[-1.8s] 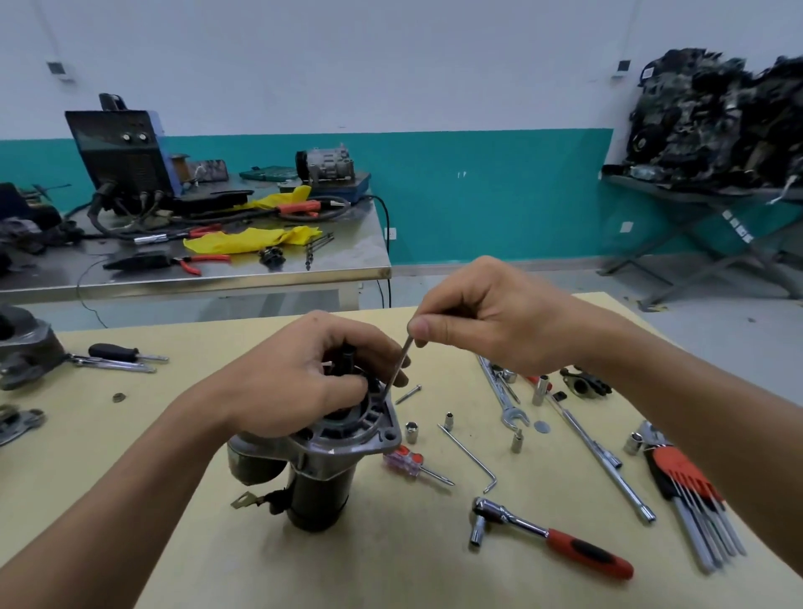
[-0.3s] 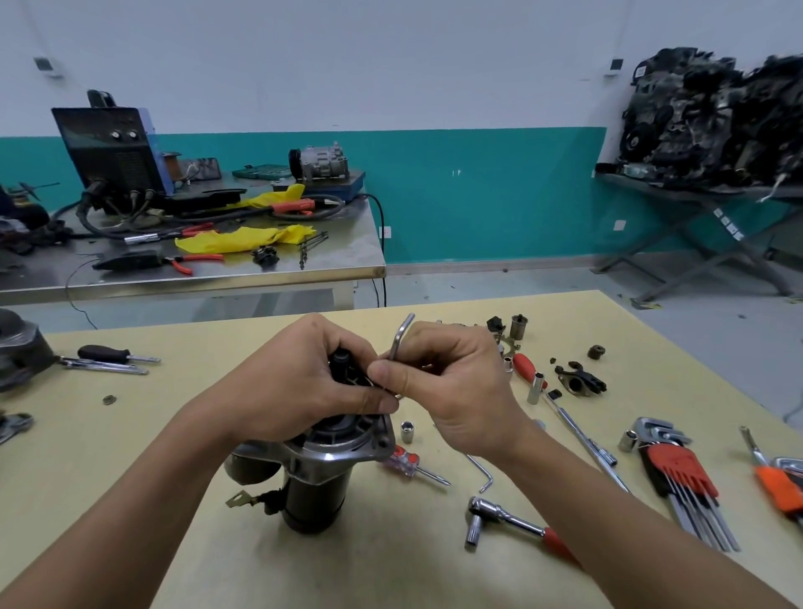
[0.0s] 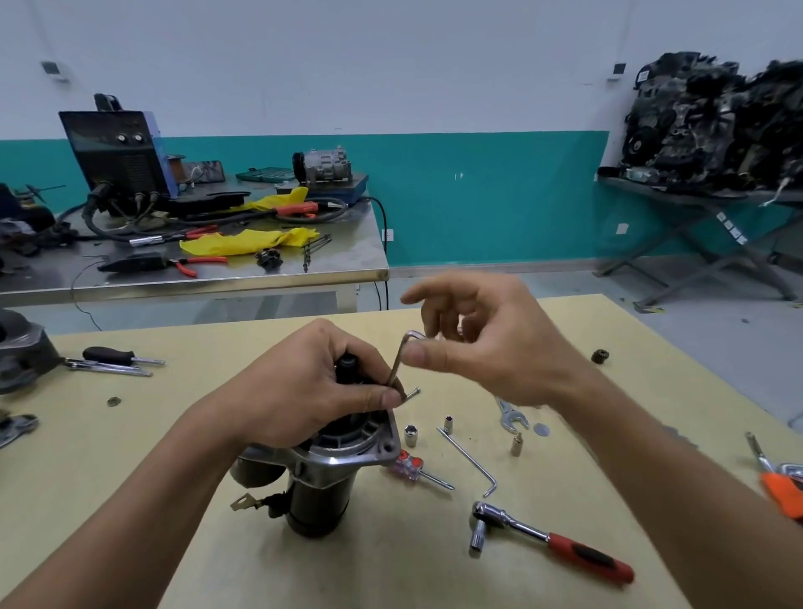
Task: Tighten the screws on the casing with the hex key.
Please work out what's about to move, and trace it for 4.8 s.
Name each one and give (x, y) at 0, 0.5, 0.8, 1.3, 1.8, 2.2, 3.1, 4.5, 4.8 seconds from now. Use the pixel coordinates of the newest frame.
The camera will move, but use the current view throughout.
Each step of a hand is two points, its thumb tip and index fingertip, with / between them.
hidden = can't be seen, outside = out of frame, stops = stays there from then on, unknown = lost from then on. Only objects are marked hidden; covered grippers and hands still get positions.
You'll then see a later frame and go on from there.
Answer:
right hand: (400, 352)/(399, 315) (377, 325)/(418, 340) (401, 322)/(391, 331) (417, 333)/(392, 343) (367, 289)/(428, 334) (400, 304)/(383, 321) (408, 325)/(379, 347) (404, 329)/(379, 321) (401, 339)/(406, 341)

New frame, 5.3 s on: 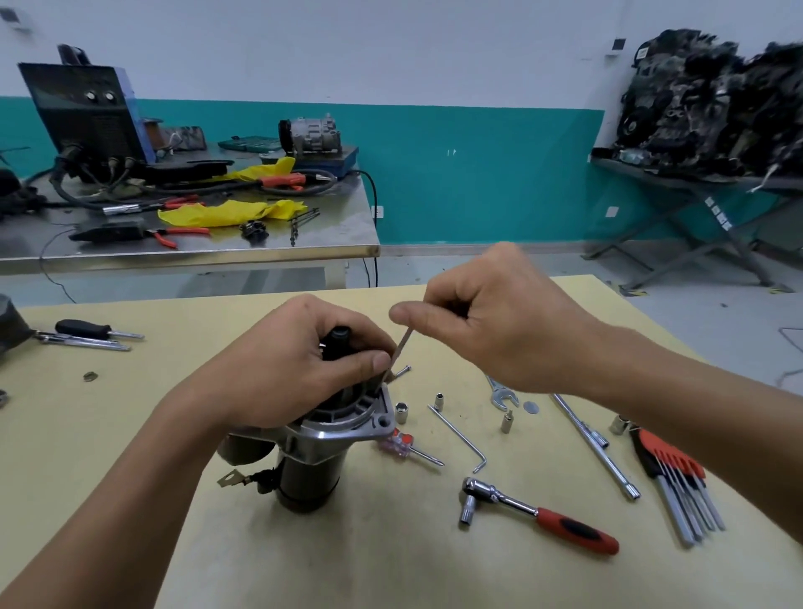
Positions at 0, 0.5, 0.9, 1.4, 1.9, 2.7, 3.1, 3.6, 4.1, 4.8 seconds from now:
silver L-shaped hex key: (400, 348) (393, 330) (374, 359) (367, 377) (373, 341) (332, 304) (329, 330) (327, 320) (324, 287) (331, 303)
black starter motor with silver casing: (309, 437) (305, 440) (301, 438) (290, 436) (291, 431) (302, 429) (305, 431) (300, 428) (297, 430) (302, 437)
left hand: (388, 362)/(401, 362) (395, 369)/(397, 375) (379, 390)/(388, 394) (365, 397)/(367, 397) (343, 420)/(338, 325) (337, 454)/(348, 359) (340, 459)/(345, 358) (350, 431)/(345, 350) (319, 324)/(348, 330) (325, 338)/(346, 341)
right hand: (394, 311)/(457, 342) (397, 290)/(384, 295) (383, 338)/(370, 310) (354, 338)/(385, 334) (354, 340)/(341, 342) (338, 256)/(326, 263) (331, 300)/(322, 307) (314, 295)/(332, 315) (306, 300)/(325, 319) (329, 264)/(362, 309)

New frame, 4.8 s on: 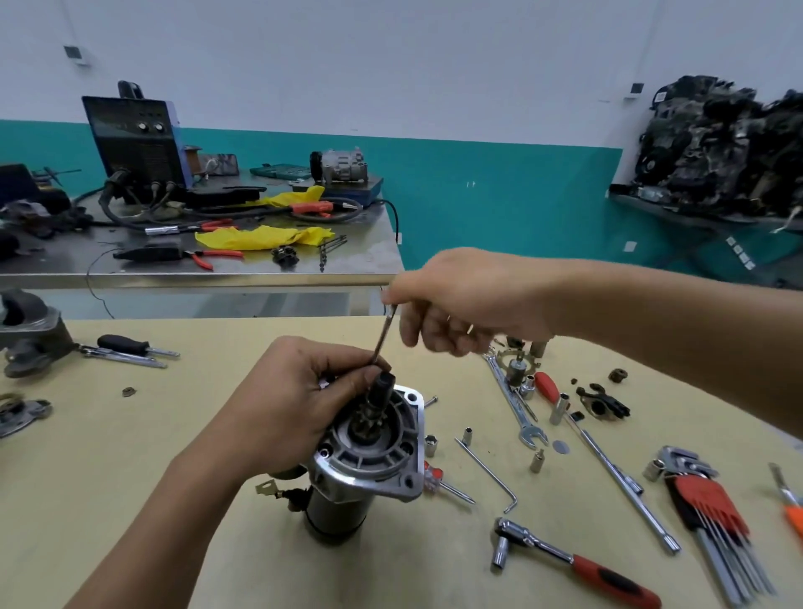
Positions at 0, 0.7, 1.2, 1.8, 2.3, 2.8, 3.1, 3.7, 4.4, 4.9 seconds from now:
silver L-shaped hex key: (381, 337) (377, 335) (387, 331) (377, 342) (385, 333) (379, 337) (383, 327) (393, 323) (383, 330) (396, 327)
left hand: (372, 370)/(394, 374) (378, 360)/(398, 376) (381, 361)/(401, 375) (380, 358)/(399, 380) (379, 359)/(400, 375) (378, 354)/(396, 345) (378, 352)/(386, 369) (381, 360)/(391, 358) (378, 355)/(396, 364) (385, 361)/(396, 378)
right hand: (382, 300)/(412, 344) (394, 342)/(378, 311) (388, 292)/(409, 334) (367, 310)/(395, 322) (394, 304)/(403, 327) (367, 293)/(359, 308) (397, 315)/(372, 293) (364, 341)/(397, 338) (388, 340)/(363, 298) (383, 339)/(385, 332)

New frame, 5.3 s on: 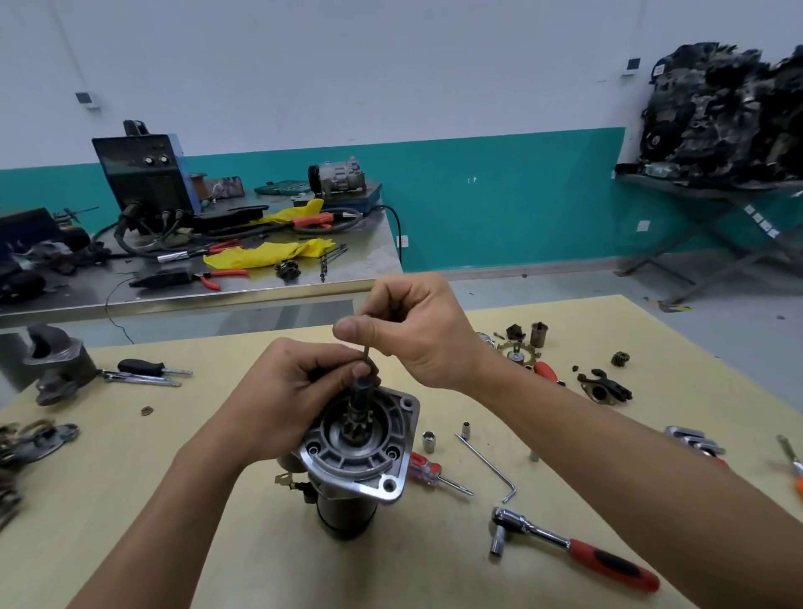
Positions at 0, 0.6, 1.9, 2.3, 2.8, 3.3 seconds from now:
silver L-shaped hex key: (366, 350) (370, 312) (253, 469) (245, 479) (233, 494) (220, 512)
black starter motor with silver casing: (351, 462) (342, 462) (321, 456) (327, 456) (318, 509) (323, 495)
left hand: (362, 366)/(376, 377) (365, 339)/(374, 355) (235, 488)/(232, 511) (302, 501)/(305, 436) (310, 466)/(320, 441) (322, 442)/(333, 441)
right hand: (338, 329)/(368, 329) (364, 365)/(357, 367) (339, 436)/(348, 372) (320, 472)/(338, 372) (347, 472)/(372, 468) (376, 530)/(366, 515)

